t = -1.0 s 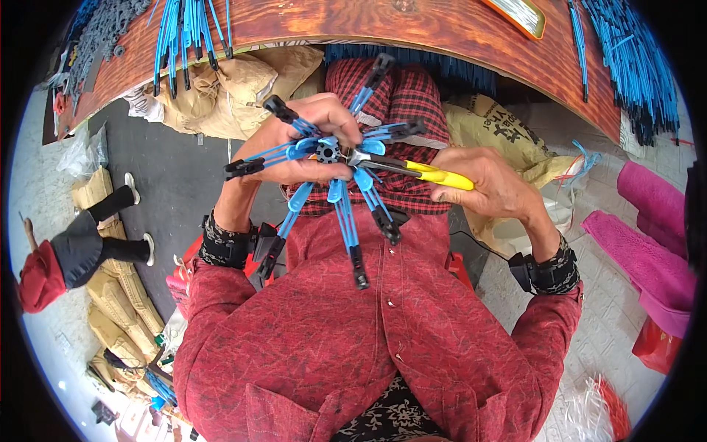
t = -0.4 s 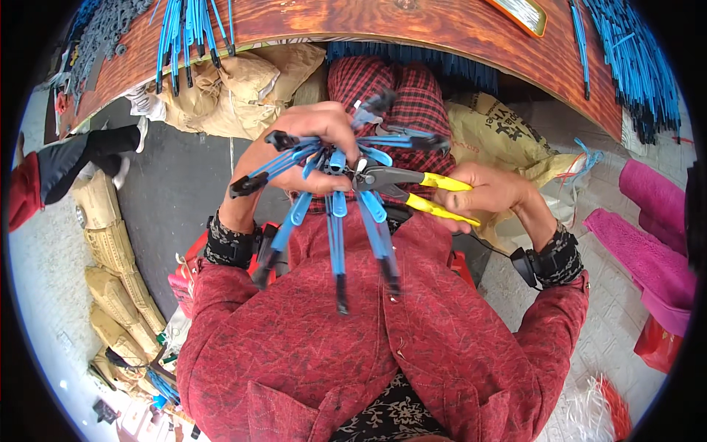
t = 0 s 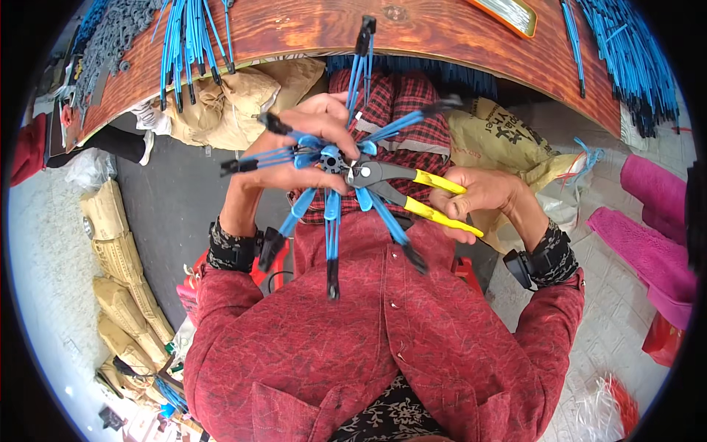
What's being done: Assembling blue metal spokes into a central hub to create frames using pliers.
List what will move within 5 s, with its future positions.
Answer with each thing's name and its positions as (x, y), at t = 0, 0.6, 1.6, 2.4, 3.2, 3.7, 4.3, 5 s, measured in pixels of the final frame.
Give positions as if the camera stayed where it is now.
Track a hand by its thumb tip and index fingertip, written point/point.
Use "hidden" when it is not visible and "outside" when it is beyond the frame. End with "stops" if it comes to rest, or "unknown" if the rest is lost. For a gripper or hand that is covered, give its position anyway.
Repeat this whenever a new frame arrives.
blue spoke frame with black hub: (331, 160) (324, 148) (324, 158) (328, 143) (326, 134) stops
yellow-handled pliers: (402, 185) (396, 177) (400, 179) (406, 165) (405, 160) (411, 149) (405, 156) (406, 158)
left hand: (341, 197)/(351, 156) (342, 177)/(347, 137) (341, 185)/(345, 147) (342, 176)/(354, 136) (342, 169)/(355, 128) (348, 167)/(360, 125) (340, 173)/(352, 127) (342, 172)/(353, 129)
right hand: (448, 213)/(461, 223) (438, 203)/(455, 213) (447, 189)/(457, 214) (453, 232)/(455, 185) (444, 221)/(453, 154) (471, 174)/(476, 124) (448, 199)/(462, 142) (445, 194)/(444, 141)

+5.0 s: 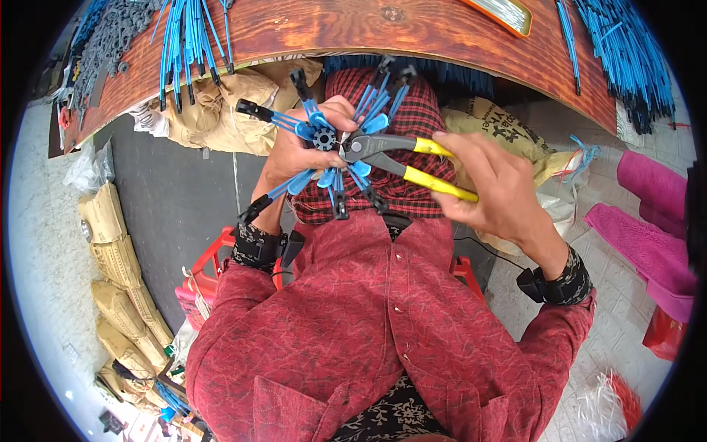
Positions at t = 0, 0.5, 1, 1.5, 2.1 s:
blue spoke frame with black hub: (324, 138) (337, 158) (336, 156) (319, 147) (312, 144)
yellow-handled pliers: (402, 157) (410, 183) (407, 182) (380, 175) (374, 190)
left hand: (340, 172)/(350, 130) (347, 197)/(364, 152) (346, 194)/(362, 151) (321, 186)/(348, 140) (314, 183)/(337, 139)
right hand: (442, 191)/(439, 138) (442, 205)/(427, 208) (447, 212)/(420, 199) (400, 196)/(379, 200) (392, 207)/(383, 228)

